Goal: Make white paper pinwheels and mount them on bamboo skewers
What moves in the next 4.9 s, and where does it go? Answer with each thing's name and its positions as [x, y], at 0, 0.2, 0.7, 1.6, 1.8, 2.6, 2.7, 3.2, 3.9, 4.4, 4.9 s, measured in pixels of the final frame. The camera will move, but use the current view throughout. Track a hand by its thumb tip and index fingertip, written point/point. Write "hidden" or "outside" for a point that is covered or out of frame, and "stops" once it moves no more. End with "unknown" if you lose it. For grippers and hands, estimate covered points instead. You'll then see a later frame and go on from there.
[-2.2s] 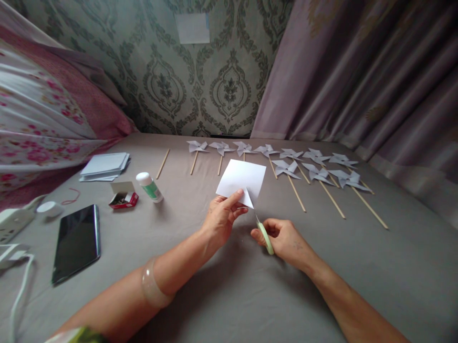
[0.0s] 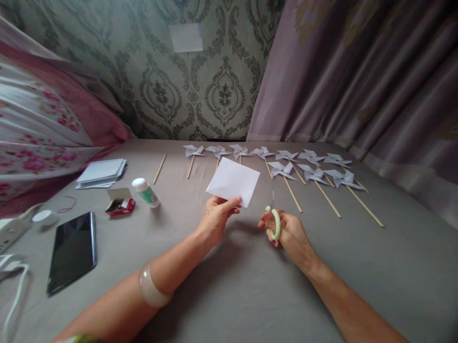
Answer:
scissors with light green handles: [273, 210] [259, 220] [255, 227] [255, 226] [255, 225] [256, 225] [256, 225] [257, 223] [258, 223] [258, 223] [286, 202]
right hand: [261, 212]/[262, 222] [252, 224]/[250, 241] [246, 232]/[252, 249] [244, 235]/[256, 248] [245, 234]/[256, 248] [245, 232]/[261, 249] [245, 232]/[261, 250] [245, 232]/[261, 247] [246, 232]/[262, 248] [245, 231]/[262, 248] [270, 204]/[268, 215]

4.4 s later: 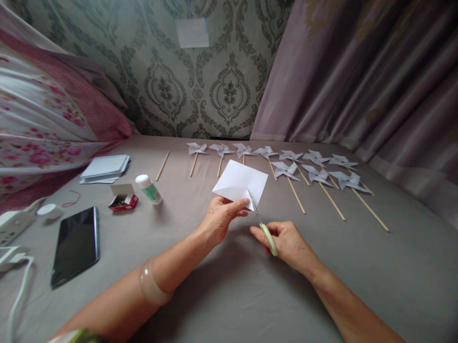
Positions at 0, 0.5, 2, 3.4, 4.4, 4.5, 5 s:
white paper square: [240, 184] [239, 183] [259, 192] [242, 177] stops
scissors with light green handles: [261, 223] [291, 203] [290, 205] [260, 227] stops
left hand: [251, 202]/[248, 197] [239, 197]/[236, 194] [256, 208]/[253, 204] [247, 194]/[240, 192] stops
right hand: [248, 231]/[265, 249] [275, 204]/[271, 216] [271, 207]/[272, 212] [247, 237]/[260, 249] [247, 232]/[265, 249] stops

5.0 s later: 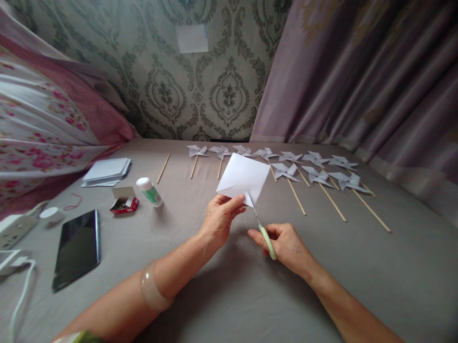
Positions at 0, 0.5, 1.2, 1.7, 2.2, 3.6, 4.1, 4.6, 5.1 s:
scissors with light green handles: [260, 227] [261, 226] [262, 225] [258, 233] [274, 215] [259, 227] stops
left hand: [247, 197]/[241, 195] [249, 198]/[243, 197] [249, 198]/[242, 198] [244, 196]/[239, 193] [237, 191]/[231, 191] [247, 198]/[242, 197] stops
right hand: [248, 233]/[265, 250] [248, 235]/[265, 249] [248, 231]/[267, 249] [246, 239]/[259, 249] [263, 219]/[264, 234] [245, 234]/[262, 251] [246, 235]/[263, 250] [247, 233]/[265, 249] [246, 237]/[262, 252]

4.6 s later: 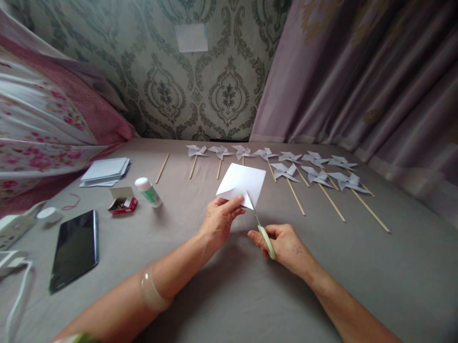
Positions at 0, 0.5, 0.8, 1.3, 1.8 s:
white paper square: [242, 184] [243, 185] [234, 175] [254, 208] [258, 204]
scissors with light green handles: [259, 225] [259, 228] [265, 224] [296, 202] [296, 205]
left hand: [247, 198]/[239, 199] [246, 198]/[240, 199] [231, 188]/[227, 186] [243, 206]/[245, 199] [247, 200]/[249, 198]
right hand: [246, 234]/[264, 250] [245, 237]/[262, 252] [253, 230]/[260, 241] [277, 206]/[280, 212] [276, 208]/[277, 210]

